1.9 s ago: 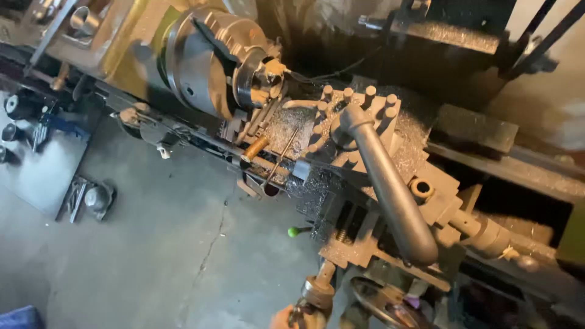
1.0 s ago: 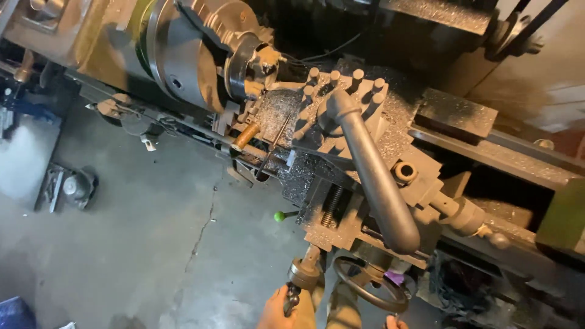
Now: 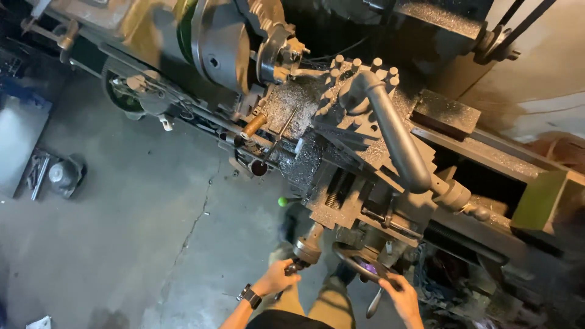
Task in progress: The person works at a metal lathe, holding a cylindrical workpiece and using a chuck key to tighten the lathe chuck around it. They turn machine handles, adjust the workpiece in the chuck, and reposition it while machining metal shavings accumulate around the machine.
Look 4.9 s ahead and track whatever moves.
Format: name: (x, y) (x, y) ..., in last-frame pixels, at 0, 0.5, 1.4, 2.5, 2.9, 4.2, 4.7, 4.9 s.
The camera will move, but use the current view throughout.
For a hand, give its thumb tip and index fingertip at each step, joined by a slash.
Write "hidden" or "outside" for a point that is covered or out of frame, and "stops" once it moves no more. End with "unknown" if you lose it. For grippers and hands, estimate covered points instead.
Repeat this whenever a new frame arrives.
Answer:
round metal lathe chuck: (227, 41) (250, 33) (245, 34) (254, 22) (254, 22) (254, 22) (254, 25) (259, 18)
carriage handwheel: (366, 265) (362, 257) (362, 257) (390, 266) (397, 272) (392, 275) (387, 264) (387, 264)
cross-slide crank handle: (293, 267) (314, 271) stops
round workpiece with studs: (279, 57) (304, 63) (298, 64) (301, 44) (301, 44) (301, 44) (295, 49) (301, 45)
left hand: (296, 277)/(300, 267) (243, 65)/(223, 29) (250, 115)/(247, 101) (301, 208)/(310, 203) (301, 210)/(307, 206) (264, 103)/(272, 103) (281, 34)/(275, 29) (278, 32)/(274, 34)
right hand: (382, 281)/(385, 278) (355, 262)/(361, 252) (271, 186)/(275, 180) (380, 272)/(400, 264) (370, 274)/(401, 277) (415, 278)/(419, 288) (373, 231)/(377, 229) (288, 181)/(288, 175)

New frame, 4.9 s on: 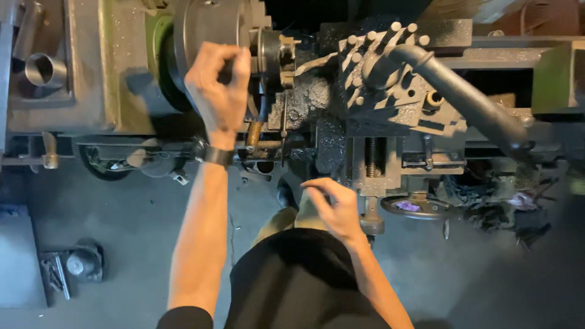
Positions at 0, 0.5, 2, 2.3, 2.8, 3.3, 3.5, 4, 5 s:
round metal lathe chuck: (215, 50) (216, 65) (211, 39) (222, 41) (218, 57) (214, 58) (215, 63) (224, 52) (219, 63)
brass cylinder: (254, 133) hidden hidden hidden (307, 188) (324, 195) (325, 201) (326, 202) (329, 175)
round workpiece with studs: (277, 60) (273, 62) (264, 47) (276, 43) (276, 57) (276, 61) (280, 62) stops
left hand: (245, 58)/(241, 60) (270, 147)/(265, 131) (251, 69)/(240, 63) (258, 72)/(248, 64) (258, 119)/(252, 113) (276, 109)/(270, 102) outside (259, 97)/(255, 84) (252, 21)/(227, 3)
right hand: (316, 188)/(312, 183) (309, 201)/(304, 197) (268, 169)/(271, 166) (268, 170)/(271, 167) (292, 200)/(296, 186) (311, 206)/(314, 189) (312, 212)/(314, 196) (313, 211)/(314, 200) (310, 176)/(316, 177)

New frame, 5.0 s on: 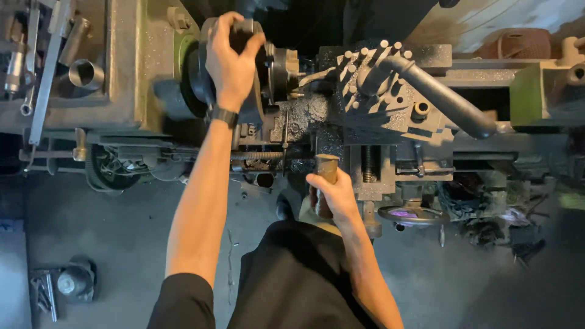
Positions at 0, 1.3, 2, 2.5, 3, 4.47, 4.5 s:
round metal lathe chuck: (232, 73) (239, 78) (244, 73) (241, 72) (240, 72) (243, 91) (243, 93)
brass cylinder: (326, 175) (315, 195) outside (304, 26) (302, 33) (319, 180) (318, 188)
round workpiece with studs: (286, 74) (289, 83) (295, 81) (295, 80) (292, 80) (291, 93) (291, 95)
left hand: (262, 39)/(242, 24) (267, 16)/(250, 10) (285, 108)/(284, 77) (284, 101)/(281, 90) (282, 100)/(279, 89) (287, 35)/(261, 21) (287, 35)/(263, 24)
right hand: (309, 177)/(315, 178) (301, 200)/(305, 193) (319, 9)/outside (292, 43)/(308, 38) (290, 47)/(307, 41) (307, 203)/(306, 174) (306, 212)/(305, 184)

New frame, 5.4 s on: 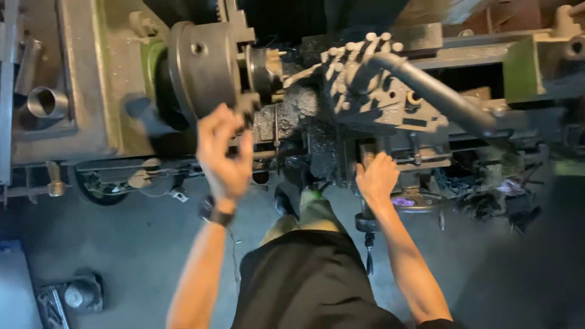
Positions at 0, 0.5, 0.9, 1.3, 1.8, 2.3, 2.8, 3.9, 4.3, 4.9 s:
round metal lathe chuck: (208, 75) (199, 87) (199, 87) (199, 87) (199, 87) (198, 68) (194, 68) (194, 68) (208, 77) (200, 58)
T-handle chuck key: (277, 141) (253, 181) (229, 220) (203, 189) (210, 144) (177, 27) (177, 49) (250, 190) (307, 173) (333, 161)
round workpiece with studs: (266, 73) (259, 83) (259, 83) (259, 83) (259, 83) (249, 57) (237, 58) (237, 58) (260, 67) (256, 58)
left hand: (244, 134)/(237, 123) (284, 165)/(274, 162) (241, 219)/(229, 220) (196, 207)/(195, 189) (205, 125)/(190, 133) (166, 40)/(130, 56) (161, 48)/(124, 65) (247, 201)/(245, 189) outside (230, 71)/(221, 67)
right hand: (358, 166)/(377, 158) (351, 199)/(360, 185) (293, 174)/(292, 164) (318, 189)/(316, 182) (362, 200)/(363, 192) (348, 60)/(344, 52) outside (258, 190)/(254, 142) (292, 186)/(294, 180) (317, 166)/(318, 160)

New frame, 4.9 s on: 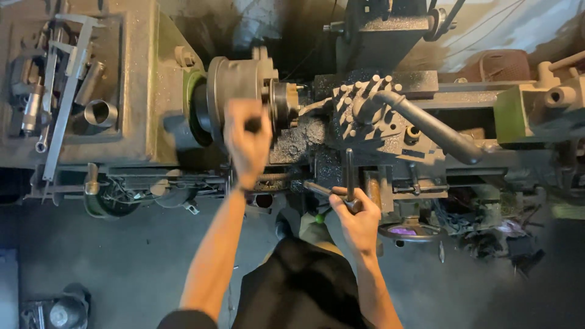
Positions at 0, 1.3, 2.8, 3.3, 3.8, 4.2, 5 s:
round metal lathe chuck: (239, 101) (236, 110) (235, 111) (233, 113) (239, 106) (237, 116) (237, 113)
T-handle chuck key: (347, 194) (343, 193) (330, 201) (329, 207) (327, 210) (346, 216) (298, 166)
left hand: (265, 112)/(258, 109) (269, 78)/(248, 39) (267, 107)/(246, 92) (278, 198)/(278, 184) (263, 88)/(241, 64) (261, 60)/(250, 59) (288, 128)/(284, 98)
right hand: (333, 197)/(335, 192) (333, 195)/(336, 196) (322, 207)/(325, 210) (321, 212)/(325, 215) (319, 214)/(325, 219) (337, 217)/(343, 205) (289, 183)/(292, 179)

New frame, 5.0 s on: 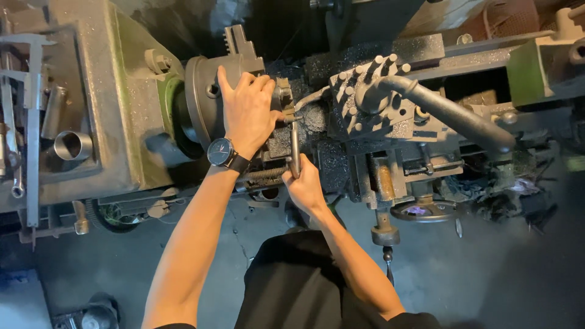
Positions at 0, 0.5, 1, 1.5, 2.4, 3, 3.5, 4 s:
brass cylinder: (385, 184) (385, 184) (385, 184) (385, 184) (388, 176) (300, 167) (295, 161) (299, 164)
T-handle chuck key: (295, 155) (293, 169) (305, 142) (271, 172) stops
right hand: (288, 173)/(291, 169) (288, 181)/(291, 178) (295, 165)/(298, 162) (268, 178)/(270, 169) (374, 178)/(400, 168) (298, 163)/(299, 163) (292, 159)/(295, 161) (296, 164)/(299, 164)

